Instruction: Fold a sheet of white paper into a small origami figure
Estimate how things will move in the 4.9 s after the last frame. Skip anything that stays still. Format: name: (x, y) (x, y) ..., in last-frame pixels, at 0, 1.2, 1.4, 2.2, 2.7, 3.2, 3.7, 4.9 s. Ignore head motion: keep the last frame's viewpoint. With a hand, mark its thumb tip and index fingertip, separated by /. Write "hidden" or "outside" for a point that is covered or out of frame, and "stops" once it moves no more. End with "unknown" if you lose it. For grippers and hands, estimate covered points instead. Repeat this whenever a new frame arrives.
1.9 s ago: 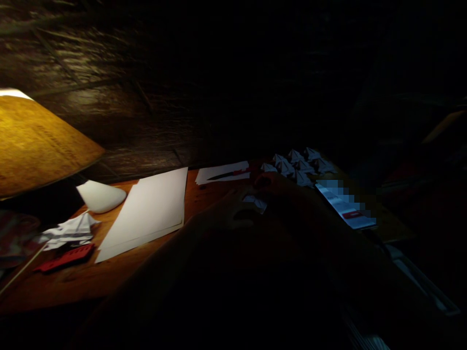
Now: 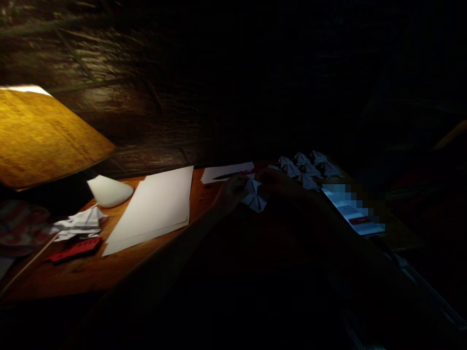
small white origami figure: (253, 193) (251, 203) stops
left hand: (252, 191)/(248, 181) (251, 208)/(255, 203) stops
right hand: (258, 189)/(256, 181) (261, 195)/(256, 192) (262, 195)/(257, 195) (260, 197)/(257, 195) (263, 196)/(257, 197) (266, 196)/(259, 198) (268, 196)/(260, 199) (263, 197)/(260, 197)

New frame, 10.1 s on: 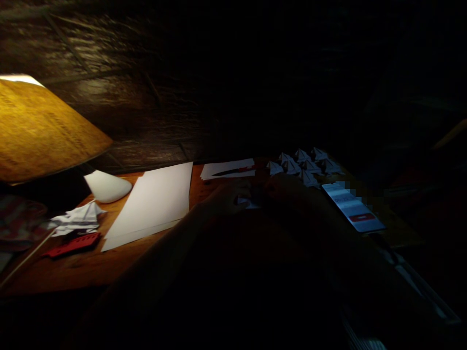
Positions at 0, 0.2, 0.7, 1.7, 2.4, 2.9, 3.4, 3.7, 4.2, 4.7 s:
left hand: (248, 204)/(250, 201) (248, 204)/(251, 201) (249, 204)/(251, 200) (256, 211)/(261, 201) (256, 205)/(259, 197) (247, 194)/(254, 186) (247, 192)/(252, 186) (246, 191)/(250, 189) stops
right hand: (268, 193)/(262, 194) (274, 196)/(262, 199) (271, 191)/(263, 193) (267, 185)/(259, 185) (261, 197)/(258, 193) (265, 198)/(260, 191) (264, 199)/(256, 192) (265, 200)/(251, 183) (266, 198)/(252, 184) (265, 199)/(255, 189)

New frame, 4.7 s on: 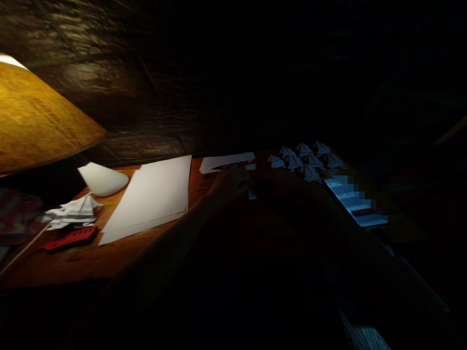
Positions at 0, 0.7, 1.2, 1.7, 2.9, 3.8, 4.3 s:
left hand: (247, 184)/(250, 184) (245, 188)/(249, 190) (243, 189)/(247, 189) (235, 184)/(251, 186) (233, 189)/(246, 189) (239, 187)/(246, 187) (240, 189)/(249, 189)

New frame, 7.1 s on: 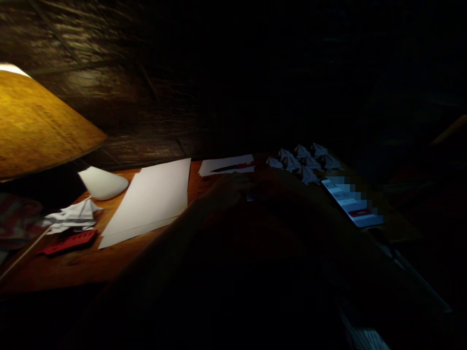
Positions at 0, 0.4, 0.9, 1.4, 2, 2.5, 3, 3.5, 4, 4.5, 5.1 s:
small white origami figure: (250, 196) (250, 197) (250, 196) (250, 196) (250, 196) (251, 195) (252, 195) (251, 194) (253, 193) (251, 190) (248, 179)
left hand: (237, 193)/(253, 190) (239, 195)/(251, 193) (240, 193)/(248, 190) (240, 193)/(249, 189) (242, 191)/(246, 188) (240, 190)/(247, 188) (246, 194)/(250, 188) (246, 187)/(248, 180) (248, 194)/(250, 176) (248, 193)/(249, 177) (250, 183)/(247, 173)
right hand: (257, 188)/(256, 188) (260, 190)/(255, 191) (260, 191)/(256, 192) (260, 190)/(256, 191) (261, 191)/(257, 191) (260, 190)/(256, 190) (263, 191)/(256, 182) (263, 191)/(264, 188) (261, 188)/(257, 179) (256, 187)/(260, 185) (256, 177)/(255, 170)

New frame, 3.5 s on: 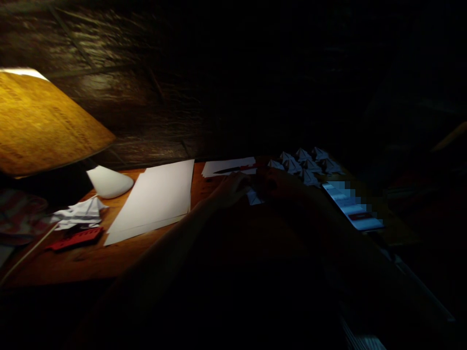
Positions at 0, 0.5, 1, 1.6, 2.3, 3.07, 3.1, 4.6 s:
small white origami figure: (253, 195) (254, 194) (253, 191) (250, 181) (251, 187) (255, 197) stops
left hand: (248, 189)/(250, 182) (250, 196)/(252, 178) (250, 195)/(251, 179) (252, 184)/(249, 175) (254, 189)/(249, 175) (255, 198)/(258, 199) (255, 198)/(257, 199) (251, 199)/(257, 200)
right hand: (264, 193)/(266, 190) (263, 189)/(259, 181) (258, 188)/(262, 187) (258, 179)/(257, 172) (259, 193)/(254, 179) (262, 193)/(257, 176) (262, 193)/(256, 176) (264, 185)/(264, 185)

